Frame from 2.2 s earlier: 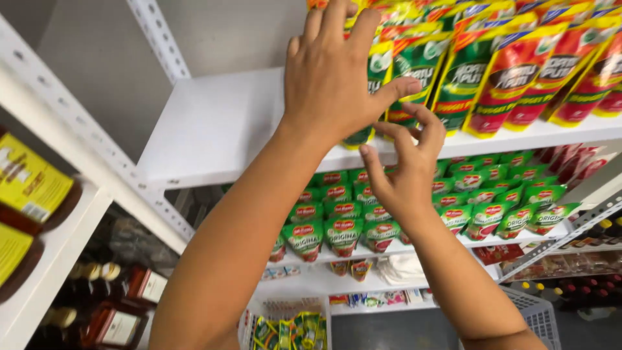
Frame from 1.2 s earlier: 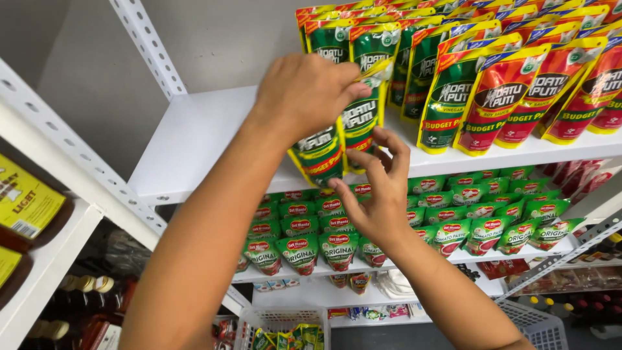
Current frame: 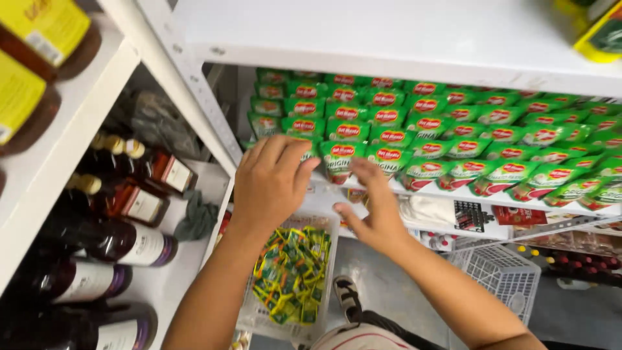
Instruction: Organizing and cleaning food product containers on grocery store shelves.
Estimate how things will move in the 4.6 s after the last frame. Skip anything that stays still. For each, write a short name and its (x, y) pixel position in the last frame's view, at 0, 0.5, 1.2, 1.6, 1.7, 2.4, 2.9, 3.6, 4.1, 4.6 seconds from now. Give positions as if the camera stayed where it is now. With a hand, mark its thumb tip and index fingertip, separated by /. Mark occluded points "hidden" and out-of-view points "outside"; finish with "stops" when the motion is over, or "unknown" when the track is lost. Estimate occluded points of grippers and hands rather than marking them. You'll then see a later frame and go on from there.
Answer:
bunch of green vinegar pouches: hidden hidden outside outside outside (314, 223) (291, 237) hidden hidden hidden
left hand: (317, 163)/(306, 149) outside outside outside outside (325, 184)/(298, 181) (297, 184)/(288, 168) outside outside outside
right hand: (334, 209)/(350, 167) outside outside outside outside (334, 247)/(343, 156) (334, 216)/(349, 174) (560, 17)/(577, 12) (544, 38)/(554, 26) (549, 36)/(556, 30)

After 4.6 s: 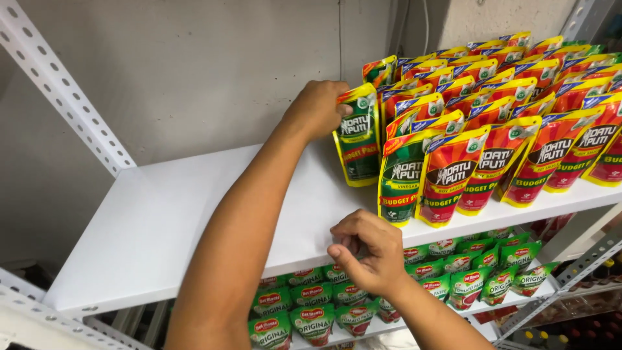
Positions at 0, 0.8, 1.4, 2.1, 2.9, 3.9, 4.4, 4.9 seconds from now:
bunch of green vinegar pouches: (359, 134) outside hidden hidden hidden hidden hidden hidden
bunch of green vinegar pouches: (402, 180) (402, 180) (402, 180) (404, 164) outside outside hidden hidden
left hand: (350, 111)/(345, 102) outside outside (411, 134)/(394, 101) (246, 347)/(230, 323) outside outside (407, 60)/(382, 43)
right hand: (330, 245)/(336, 235) outside outside (366, 278)/(374, 254) outside/(317, 315) outside (432, 349)/(432, 324) (413, 251)/(411, 234)

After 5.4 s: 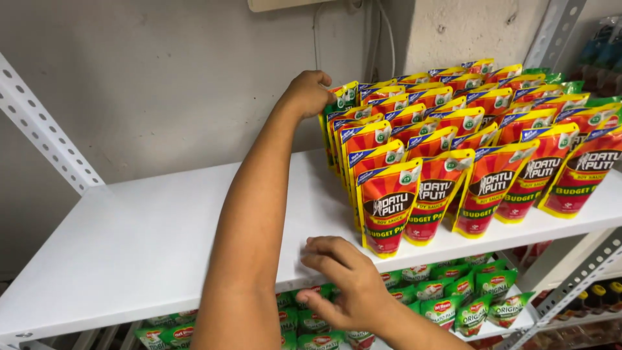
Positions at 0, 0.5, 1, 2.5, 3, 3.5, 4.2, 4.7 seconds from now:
green vinegar pouch: (338, 112) (236, 153) outside hidden hidden hidden hidden hidden
bunch of red soy sauce pouches: (408, 206) (408, 206) (408, 206) (408, 206) (397, 204) (389, 202) outside outside
left hand: (332, 100)/(328, 84) (224, 120)/(224, 117) outside (420, 264)/(366, 208) (433, 167)/(393, 115) (408, 157)/(390, 153) outside outside
right hand: (301, 298)/(305, 262) (276, 306)/(280, 276) outside (408, 330)/(405, 311) (443, 291)/(436, 279) (431, 295)/(426, 284) outside outside

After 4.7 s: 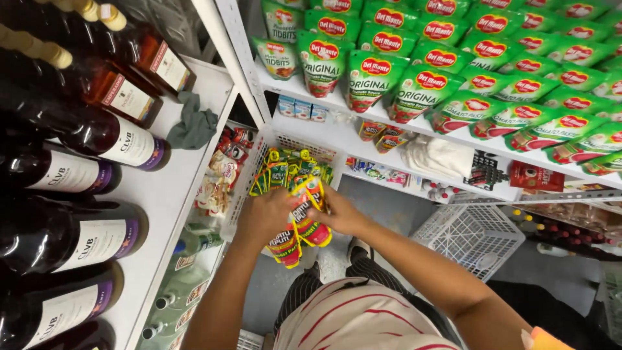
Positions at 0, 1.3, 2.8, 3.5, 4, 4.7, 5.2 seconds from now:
bunch of red soy sauce pouches: (296, 226) (301, 209) (301, 209) hidden hidden hidden hidden
bunch of red soy sauce pouches: hidden hidden hidden outside outside (331, 165) (334, 215)
left hand: (295, 200)/(282, 203) (384, 145)/(384, 134) (497, 112)/(500, 87) unknown
right hand: (306, 217)/(310, 179) (386, 179)/(395, 169) (512, 130)/(536, 109) outside outside (341, 167)/(344, 101) (389, 150)/(398, 107)

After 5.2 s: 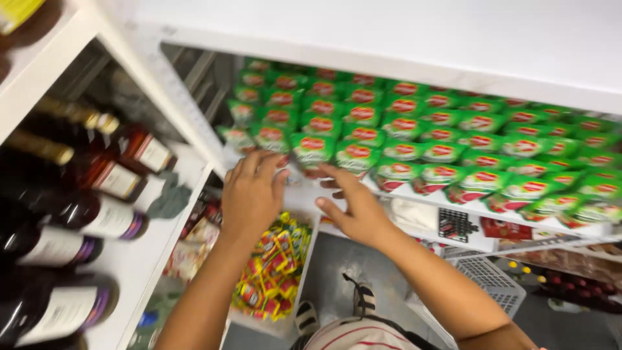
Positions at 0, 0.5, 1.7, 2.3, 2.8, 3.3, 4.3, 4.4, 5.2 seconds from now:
bunch of red soy sauce pouches: outside outside outside (283, 253) (353, 294) hidden hidden hidden hidden
bunch of red soy sauce pouches: outside outside outside outside outside outside outside outside (304, 247)
left hand: (286, 174)/(279, 157) outside outside (284, 223)/(270, 223) (449, 170)/(438, 140) outside outside outside (301, 207)/(278, 215)
right hand: (317, 206)/(322, 167) outside (490, 217)/(548, 186) (337, 260)/(353, 215) (471, 190)/(502, 162) outside outside outside (314, 267)/(317, 188)

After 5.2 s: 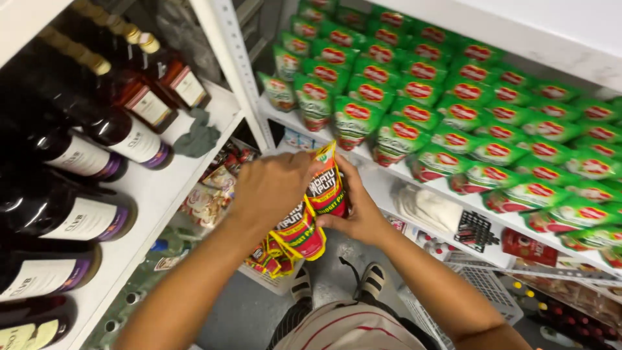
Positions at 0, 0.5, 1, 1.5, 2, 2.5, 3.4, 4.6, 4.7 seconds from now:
bunch of red soy sauce pouches: (311, 204) (295, 225) hidden hidden hidden hidden hidden hidden hidden
bunch of red soy sauce pouches: outside outside outside outside outside (577, 83) hidden hidden hidden
left hand: (317, 164)/(293, 168) (307, 148)/(296, 134) outside outside outside outside/(613, 17) (348, 183)/(338, 158) outside outside
right hand: (316, 226)/(335, 153) (362, 181)/(385, 144) outside outside outside (535, 198)/(603, 119) (348, 231)/(344, 195) outside outside

